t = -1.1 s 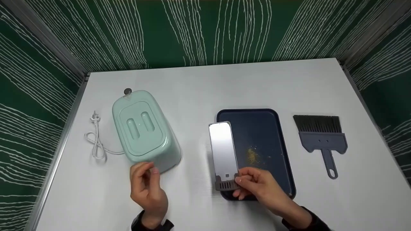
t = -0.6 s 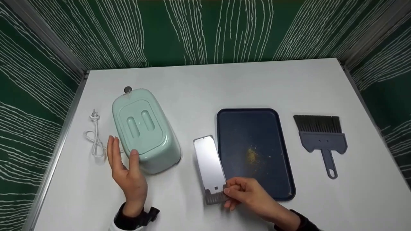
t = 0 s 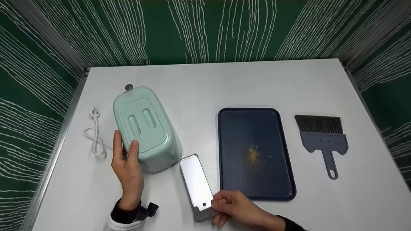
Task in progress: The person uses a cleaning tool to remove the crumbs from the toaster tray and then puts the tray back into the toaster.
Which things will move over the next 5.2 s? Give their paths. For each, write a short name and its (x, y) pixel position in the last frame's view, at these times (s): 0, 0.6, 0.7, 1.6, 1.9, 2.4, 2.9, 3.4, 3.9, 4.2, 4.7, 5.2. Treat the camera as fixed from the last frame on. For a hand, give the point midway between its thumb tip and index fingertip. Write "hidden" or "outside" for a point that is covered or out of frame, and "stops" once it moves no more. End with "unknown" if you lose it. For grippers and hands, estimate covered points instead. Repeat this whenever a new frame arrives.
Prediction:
silver crumb tray with gray handle: (197, 187) (188, 193) (187, 194) (178, 191) (178, 190) (176, 186) (174, 183) (173, 181) (172, 179) (171, 178) (170, 177) (169, 176)
right hand: (219, 205) (211, 209) (209, 209) (202, 207) (200, 205) (198, 202) (194, 196) (193, 192) (191, 188) (189, 184) (186, 179) (184, 174)

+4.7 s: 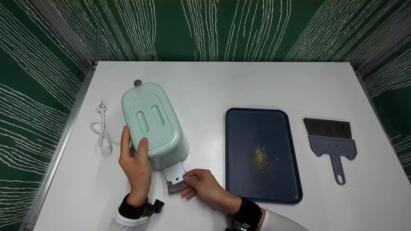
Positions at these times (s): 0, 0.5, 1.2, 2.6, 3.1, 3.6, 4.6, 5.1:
silver crumb tray with gray handle: (175, 175) (174, 173) (173, 171) (173, 168) (172, 168) stops
right hand: (191, 177) (190, 173) (189, 168) (190, 166) (190, 166) stops

